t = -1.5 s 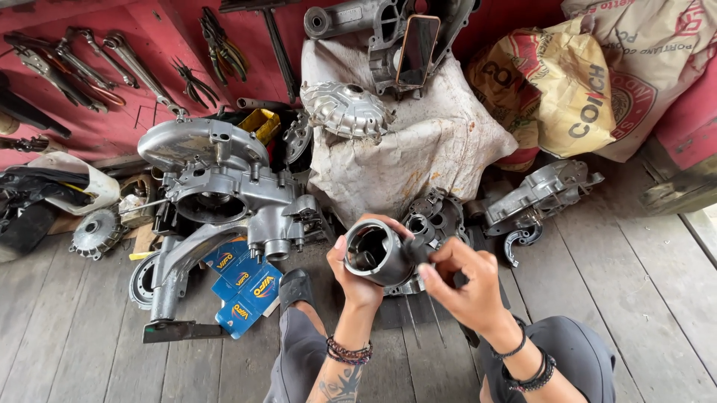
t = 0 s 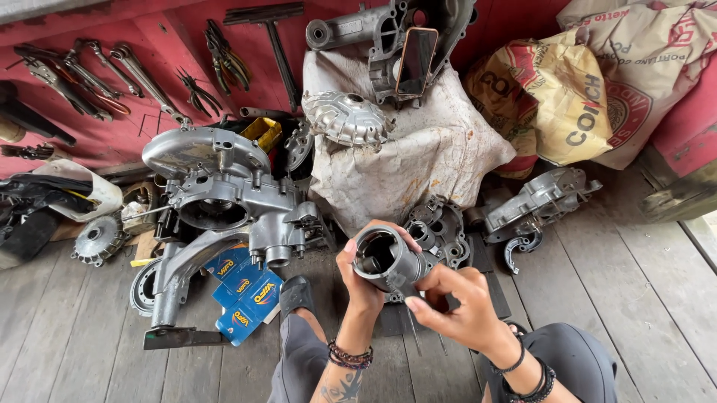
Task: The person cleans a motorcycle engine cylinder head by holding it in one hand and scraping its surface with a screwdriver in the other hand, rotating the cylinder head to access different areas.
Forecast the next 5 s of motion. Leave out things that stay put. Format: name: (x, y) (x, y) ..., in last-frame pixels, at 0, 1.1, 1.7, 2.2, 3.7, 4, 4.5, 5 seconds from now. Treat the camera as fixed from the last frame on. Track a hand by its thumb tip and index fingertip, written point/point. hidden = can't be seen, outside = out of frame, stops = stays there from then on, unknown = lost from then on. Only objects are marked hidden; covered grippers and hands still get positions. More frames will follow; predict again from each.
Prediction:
silver metal piston: (388, 259) (386, 259) (385, 251) (389, 248) (377, 237) (374, 233) (382, 240) (377, 238)
black long-handled brush: (429, 294) (416, 295) (420, 283) (412, 284) (428, 309) (416, 307) (434, 302) (422, 308)
left hand: (355, 244)/(401, 238) (352, 252)/(384, 240) (360, 247)/(382, 219) (365, 246)/(392, 208) (399, 259)/(372, 213) (367, 249)/(367, 203) (401, 266)/(377, 216) (399, 256)/(378, 212)
right hand: (413, 299)/(422, 297) (403, 305)/(417, 304) (410, 286)/(423, 287) (407, 293)/(421, 293) (420, 265)/(429, 270) (409, 272)/(418, 278) (428, 254)/(435, 266) (414, 268)/(423, 278)

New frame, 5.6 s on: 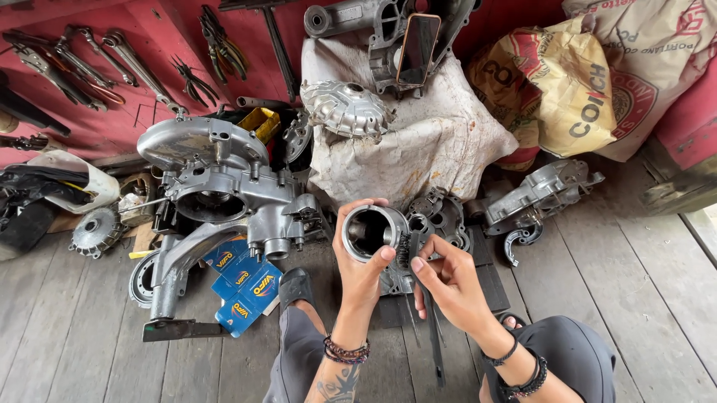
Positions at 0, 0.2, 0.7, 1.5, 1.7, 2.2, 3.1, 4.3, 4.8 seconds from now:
silver metal piston: (374, 233) (375, 234) (375, 231) (373, 228) (372, 227) (390, 224) (385, 235) stops
black long-handled brush: (429, 305) (428, 304) (427, 306) (422, 305) (420, 299) (418, 248) (430, 272) (445, 259) (444, 265)
left hand: (398, 251)/(372, 205) (398, 254)/(374, 205) (402, 246)/(376, 204) (394, 240)/(370, 203) (395, 235)/(370, 205) (402, 235)/(390, 201) (392, 230)/(390, 209) (380, 235)/(387, 211) (375, 238)/(390, 214)
right hand: (413, 264)/(425, 272) (416, 270)/(425, 274) (414, 270)/(421, 274) (405, 273)/(417, 278) (403, 270)/(417, 275) (422, 256)/(426, 248) (409, 272)/(413, 274) (421, 253)/(426, 261) (420, 264)/(425, 270)

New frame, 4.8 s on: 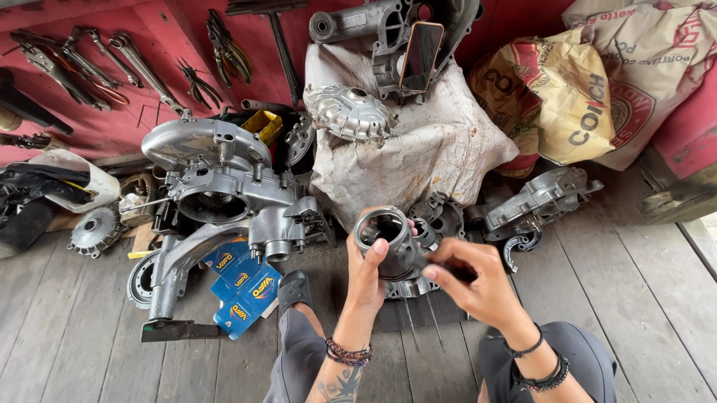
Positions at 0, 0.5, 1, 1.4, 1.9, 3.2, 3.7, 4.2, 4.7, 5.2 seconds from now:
silver metal piston: (388, 241) (381, 240) (379, 240) (375, 240) (379, 242) (406, 247) stops
black long-handled brush: (448, 266) (447, 263) (448, 265) (447, 274) (449, 264) (461, 257) (459, 261) (463, 251) (465, 249) (455, 259)
left hand: (381, 239)/(395, 215) (372, 238)/(390, 213) (384, 247)/(386, 212) (377, 246)/(383, 212) (377, 244)/(390, 212) (413, 241)/(416, 226) (422, 245)/(421, 231) (428, 251)/(422, 230) (421, 245)/(418, 226) (420, 245)/(420, 228)
right hand: (424, 265)/(430, 271) (424, 261)/(431, 266) (429, 263)/(436, 269) (423, 273)/(431, 279) (431, 263)/(437, 263) (444, 255)/(443, 246) (445, 263)/(449, 254) (454, 257)/(459, 248) (456, 254)/(462, 244) (441, 267)/(447, 258)

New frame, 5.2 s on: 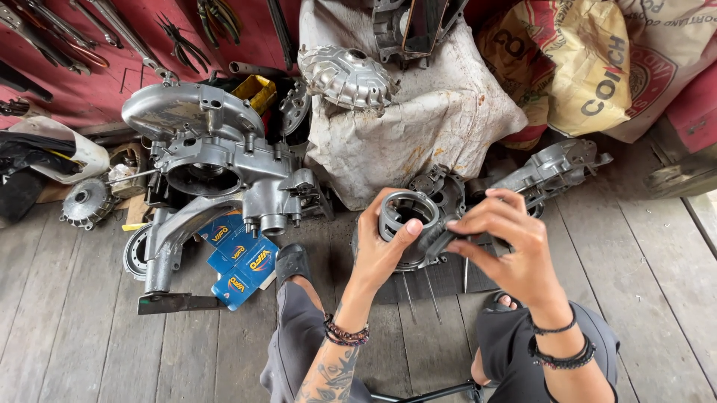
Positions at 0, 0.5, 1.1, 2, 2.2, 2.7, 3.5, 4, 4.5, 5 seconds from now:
silver metal piston: (409, 224) (404, 230) (391, 231) (390, 235) stops
black long-handled brush: (459, 235) (473, 231) (455, 235) (462, 237) (455, 259) (460, 246) (460, 246) (462, 247) (461, 240) (449, 266)
left hand: (422, 221)/(422, 201) (403, 202)/(398, 191) (359, 209)/(411, 188) (362, 226)/(418, 176) (359, 235)/(419, 172) (365, 239)/(423, 170) (371, 240)/(424, 172) (368, 242)/(424, 172) (363, 238)/(421, 171) (364, 236)/(423, 174)
right hand: (445, 243)/(451, 233) (449, 232)/(457, 231) (437, 233)/(447, 240) (439, 236)/(449, 239) (428, 263)/(438, 261) (439, 247)/(448, 248) (437, 246)/(445, 244) (436, 246)/(444, 247) (441, 241)/(448, 242) (424, 271)/(435, 266)

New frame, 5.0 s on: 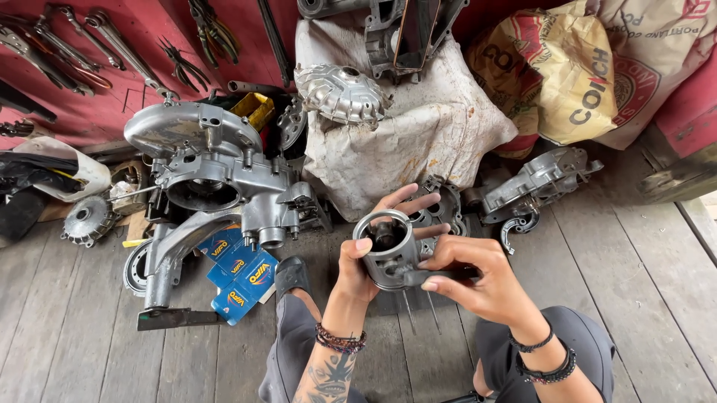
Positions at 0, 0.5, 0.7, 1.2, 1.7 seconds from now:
black long-handled brush: (444, 274) (453, 249) (446, 266) (456, 256) (448, 258)
left hand: (361, 246)/(417, 186) (369, 236)/(412, 186) (368, 236)/(410, 185) (365, 234)/(411, 187) (360, 222)/(408, 186)
right hand: (420, 279)/(431, 275) (434, 252)/(442, 250) (422, 267)/(431, 265) (429, 258)/(437, 260) (421, 261)/(431, 261)

